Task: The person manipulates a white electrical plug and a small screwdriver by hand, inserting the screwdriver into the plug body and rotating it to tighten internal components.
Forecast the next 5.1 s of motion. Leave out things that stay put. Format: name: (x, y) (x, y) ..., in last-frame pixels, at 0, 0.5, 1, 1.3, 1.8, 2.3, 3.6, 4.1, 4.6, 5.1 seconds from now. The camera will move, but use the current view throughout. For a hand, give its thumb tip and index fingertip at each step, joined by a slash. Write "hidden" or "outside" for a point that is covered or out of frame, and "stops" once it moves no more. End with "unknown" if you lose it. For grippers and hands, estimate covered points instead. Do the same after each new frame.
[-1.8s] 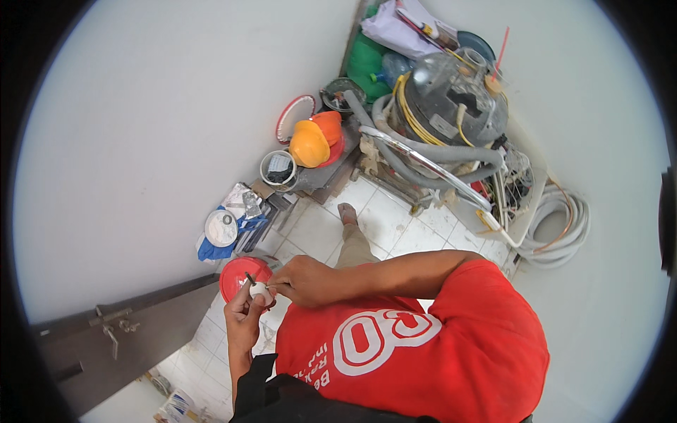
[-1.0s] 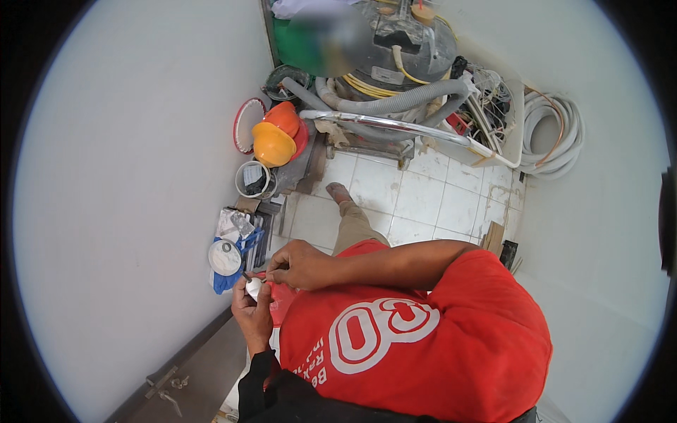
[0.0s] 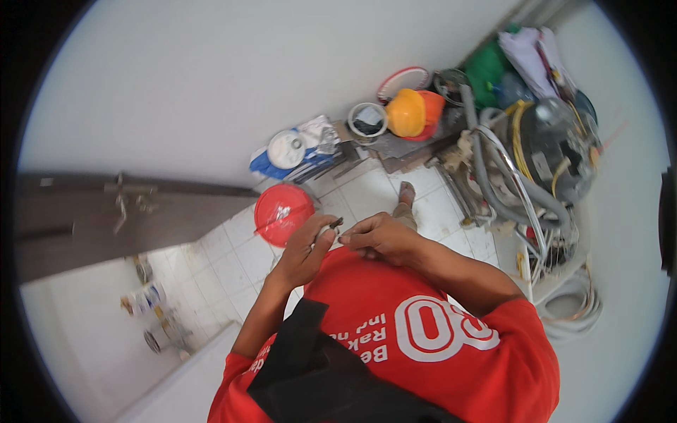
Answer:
white electrical plug with cord stub: (327, 233) (300, 236) (306, 228) (308, 223) (309, 231) (316, 238) (300, 244) (287, 247) stops
small thin metal screwdriver: (342, 236) (313, 237) (326, 216) (334, 210) (335, 223) hidden hidden (323, 231) (305, 244) (297, 247)
left hand: (330, 233)/(337, 222) (296, 232)/(309, 224) (289, 222)/(311, 213) (293, 218)/(313, 207) (284, 224)/(317, 220) (290, 229)/(330, 232) (281, 253)/(302, 232) (261, 243)/(282, 230) (264, 237)/(290, 226) (261, 235)/(290, 222)
right hand: (343, 239)/(342, 245) (319, 240)/(319, 235) (327, 214)/(326, 217) (332, 214)/(330, 210) (335, 230)/(330, 214) (341, 238)/(340, 232) (327, 246)/(330, 244) (327, 235)/(328, 236) (313, 244)/(309, 238) (304, 244)/(301, 238)

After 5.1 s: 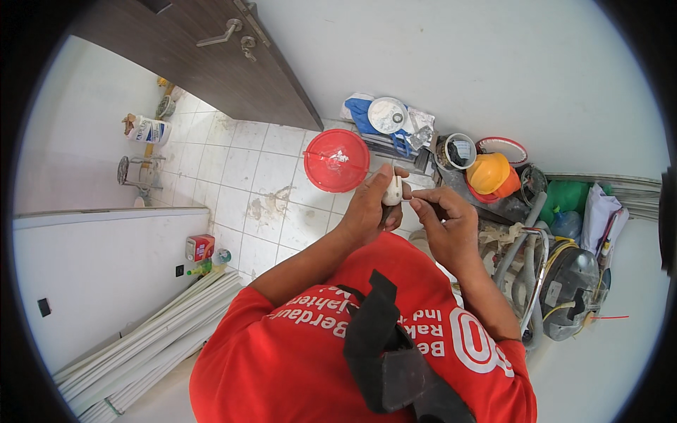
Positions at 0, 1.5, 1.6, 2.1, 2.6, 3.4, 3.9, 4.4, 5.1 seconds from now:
white electrical plug with cord stub: (394, 190) (398, 210) (398, 210) (395, 213) (399, 215) (403, 201) (390, 178) (394, 187) (393, 185)
small thin metal screwdriver: (407, 200) (408, 221) (407, 221) (405, 219) (405, 223) (409, 210) hidden hidden (405, 201)
left hand: (381, 164)/(405, 175) (393, 187)/(405, 207) (393, 187)/(405, 207) (384, 182)/(406, 211) (396, 193)/(408, 203) (399, 172)/(412, 194) (371, 154)/(398, 166) (377, 161)/(409, 180) (380, 161)/(412, 182)
right hand: (416, 203)/(416, 196) (415, 224)/(417, 220) (415, 225)/(416, 221) (414, 227)/(411, 218) (412, 228)/(414, 225) (420, 213)/(417, 207) (423, 207)/(416, 199) (406, 213)/(401, 203) (411, 205)/(405, 199)

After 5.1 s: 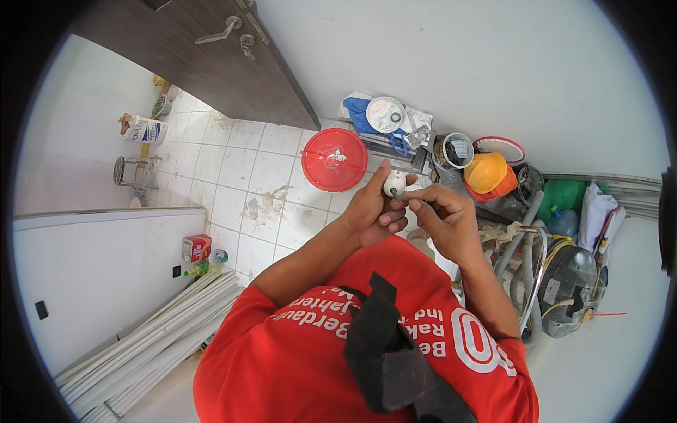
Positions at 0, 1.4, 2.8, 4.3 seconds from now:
left hand: (382, 159)/(414, 181) (376, 172)/(399, 159) (406, 207)/(400, 168) (364, 168)/(397, 165)
right hand: (414, 204)/(408, 198) (411, 204)/(404, 215) (422, 215)/(413, 211) (419, 204)/(421, 191)

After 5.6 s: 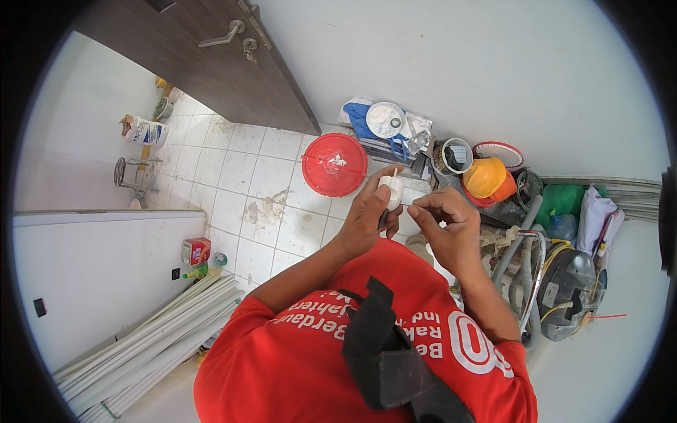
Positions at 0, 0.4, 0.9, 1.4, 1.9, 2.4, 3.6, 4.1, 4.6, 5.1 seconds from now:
white electrical plug with cord stub: (391, 191) (398, 195) (396, 196) (394, 191) (390, 200) (398, 210) (395, 198) (392, 203) (393, 211) (402, 208)
small thin metal screwdriver: (407, 205) (411, 207) (409, 211) (406, 205) (406, 211) (398, 230) (412, 213) (421, 215) hidden hidden
left hand: (381, 183)/(400, 169) (398, 194)/(406, 172) (394, 192)/(406, 177) (389, 185)/(405, 172) (391, 191)/(398, 188) (403, 204)/(416, 189) (394, 186)/(404, 176) (377, 178)/(408, 179) (371, 179)/(419, 194) (390, 188)/(410, 177)
right hand: (414, 210)/(416, 206) (418, 213)/(416, 207) (414, 216)/(411, 212) (411, 213)/(409, 206) (409, 219)/(404, 210) (405, 229)/(401, 237) (416, 221)/(411, 213) (421, 221)/(411, 212) (401, 234)/(413, 194) (433, 210)/(430, 193)

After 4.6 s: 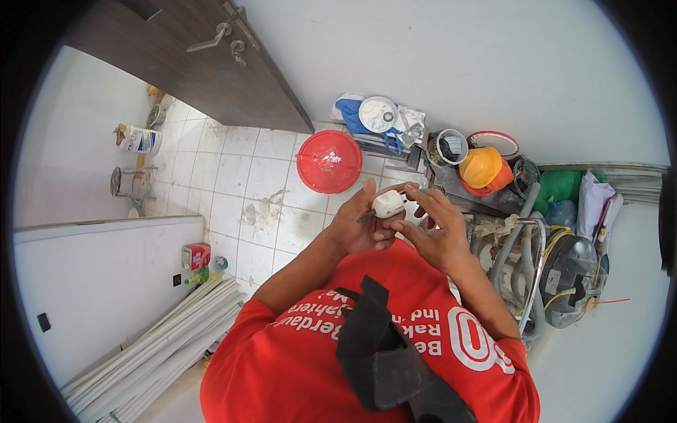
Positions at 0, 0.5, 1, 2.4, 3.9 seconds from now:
white electrical plug with cord stub: (388, 204) (397, 200) (398, 208) (413, 219) (391, 195)
left hand: (364, 173)/(413, 185) (383, 181)/(403, 169) (382, 181)/(416, 179) (388, 212)/(419, 203) (387, 178)/(402, 187)
right hand: (397, 227)/(407, 186) (429, 200)/(424, 184) (415, 210)/(411, 201) (430, 209)/(414, 219) (417, 221)/(414, 218)

